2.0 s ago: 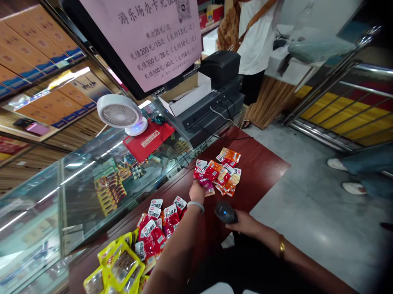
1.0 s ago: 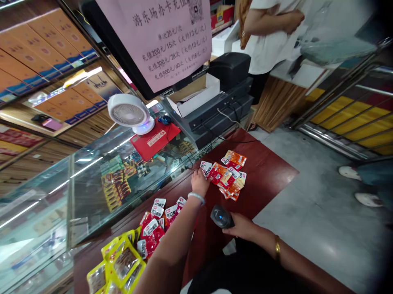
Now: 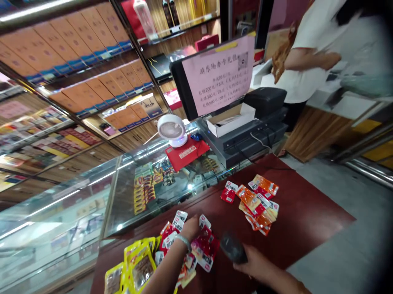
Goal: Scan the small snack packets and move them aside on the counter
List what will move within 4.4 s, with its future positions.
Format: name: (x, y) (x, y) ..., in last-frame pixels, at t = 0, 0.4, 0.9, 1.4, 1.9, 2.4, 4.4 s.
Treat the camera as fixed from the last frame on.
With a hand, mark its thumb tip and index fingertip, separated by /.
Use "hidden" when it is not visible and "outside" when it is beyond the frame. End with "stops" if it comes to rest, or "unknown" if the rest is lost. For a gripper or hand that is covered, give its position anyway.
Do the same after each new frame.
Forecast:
black handheld barcode scanner: (233, 248) (243, 244) (245, 244) (230, 248) (254, 248) hidden (247, 241)
red and white snack packet: (229, 192) (230, 190) (224, 200) (207, 227) hidden hidden hidden
orange snack packet: (248, 198) (248, 198) (248, 198) (248, 198) (250, 196) (231, 210) (198, 227)
left hand: (201, 234)/(199, 220) (230, 196)/(222, 190) (223, 201)/(223, 202) (204, 226)/(203, 225) (248, 196)/(249, 187) (230, 212)/(225, 203) unknown
right hand: (235, 265)/(231, 252) (244, 260)/(240, 245) (246, 261)/(243, 245) (233, 269)/(228, 251) (255, 266)/(251, 250) unknown

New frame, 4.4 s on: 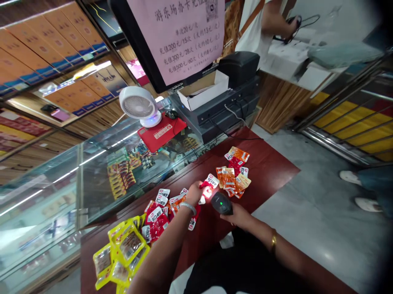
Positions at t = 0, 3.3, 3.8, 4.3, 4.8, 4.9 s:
black handheld barcode scanner: (222, 203) hidden (235, 197) (250, 200) (243, 198) (240, 204)
orange snack packet: (234, 188) (235, 186) (220, 191) (205, 193) stops
orange snack packet: (241, 184) (241, 184) (241, 184) (241, 183) (224, 196) (213, 203)

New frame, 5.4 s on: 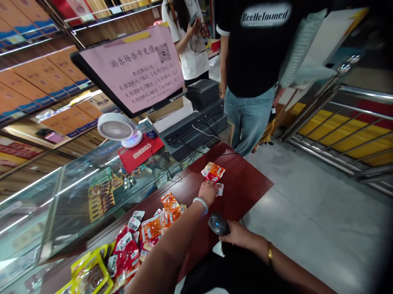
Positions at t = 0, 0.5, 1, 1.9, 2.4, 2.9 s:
black handheld barcode scanner: (218, 225) (213, 226) (207, 230) (216, 218) (213, 212) (206, 216)
red and white snack packet: (216, 189) (205, 209) (189, 217) (183, 224) (179, 228) hidden
red and white snack packet: (211, 178) (211, 178) (211, 178) (209, 185) (198, 203) (179, 209)
left hand: (217, 195)/(220, 185) (204, 207)/(201, 202) (187, 214)/(187, 209) (211, 182)/(209, 171) (194, 195)/(195, 192) (192, 193)/(190, 186)
right hand: (221, 240)/(218, 229) (216, 241)/(212, 229) (210, 247)/(206, 234) (218, 233)/(215, 221) (212, 224)/(212, 215) (207, 230)/(205, 217)

